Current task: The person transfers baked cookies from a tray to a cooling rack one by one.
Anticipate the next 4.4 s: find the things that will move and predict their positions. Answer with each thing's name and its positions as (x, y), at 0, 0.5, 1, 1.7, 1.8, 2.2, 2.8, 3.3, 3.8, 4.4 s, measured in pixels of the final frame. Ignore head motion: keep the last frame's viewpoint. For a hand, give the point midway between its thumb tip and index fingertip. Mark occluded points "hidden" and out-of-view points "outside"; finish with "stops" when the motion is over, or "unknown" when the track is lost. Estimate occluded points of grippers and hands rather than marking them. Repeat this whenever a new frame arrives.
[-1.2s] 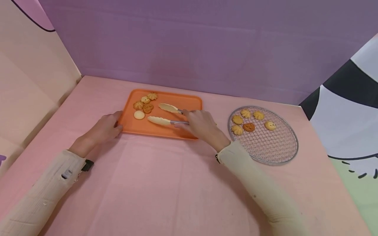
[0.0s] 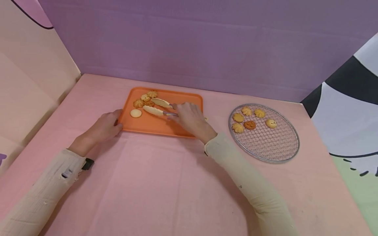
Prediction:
metal tongs with cream tips: (170, 111) (171, 108) (174, 108) (180, 113) (181, 113) (187, 116) (196, 118) (204, 121) (213, 123) (229, 128)
brown smiley-face cookie: (149, 104) (149, 103) (149, 102) (155, 106) (155, 107) (160, 109) (168, 110) (174, 111) (182, 113) (197, 116)
right hand: (179, 115) (180, 111) (182, 110) (189, 114) (190, 114) (194, 117) (203, 119) (211, 122) (220, 125) (235, 129)

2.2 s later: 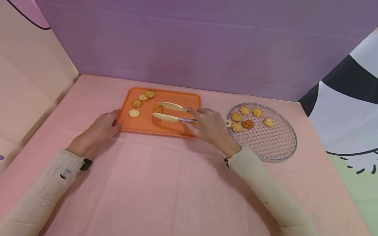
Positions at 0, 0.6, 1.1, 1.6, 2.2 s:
metal tongs with cream tips: (185, 115) (194, 118) (201, 120) (211, 123) (226, 127)
brown smiley-face cookie: (158, 109) (166, 110) (172, 111) (180, 113) (195, 115)
right hand: (192, 116) (201, 119) (209, 122) (218, 124) (233, 128)

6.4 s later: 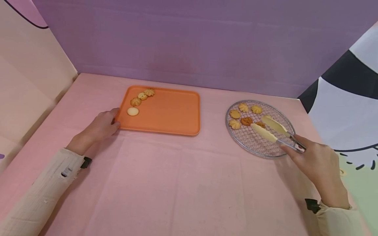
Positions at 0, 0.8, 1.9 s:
metal tongs with cream tips: (285, 139) (271, 137) (240, 127)
right hand: (291, 141) (277, 140) (246, 128)

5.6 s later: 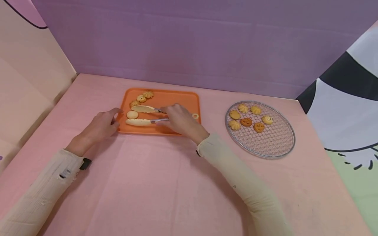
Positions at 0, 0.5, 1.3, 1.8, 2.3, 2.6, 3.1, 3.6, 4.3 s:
metal tongs with cream tips: (157, 116) (156, 116) (160, 114) (168, 114) (175, 116) (180, 119) (191, 122) (205, 125) (226, 130)
pale plain round cookie: (132, 115) (132, 115) (134, 113) (142, 113) (148, 114) (152, 116) (163, 118) (175, 120) (195, 121)
right hand: (166, 118) (166, 119) (169, 116) (178, 116) (185, 117) (189, 120) (201, 123) (213, 127) (234, 131)

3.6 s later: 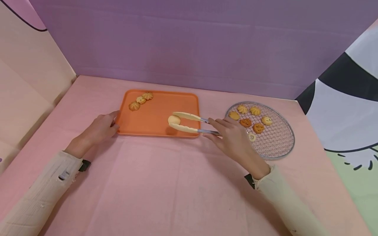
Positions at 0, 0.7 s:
metal tongs with cream tips: (204, 126) (225, 131)
pale plain round cookie: (174, 121) (194, 121)
right hand: (212, 128) (233, 132)

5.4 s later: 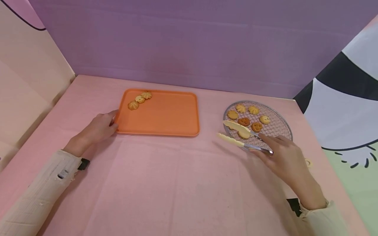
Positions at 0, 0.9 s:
metal tongs with cream tips: (253, 141) (215, 130)
right hand: (258, 142) (224, 132)

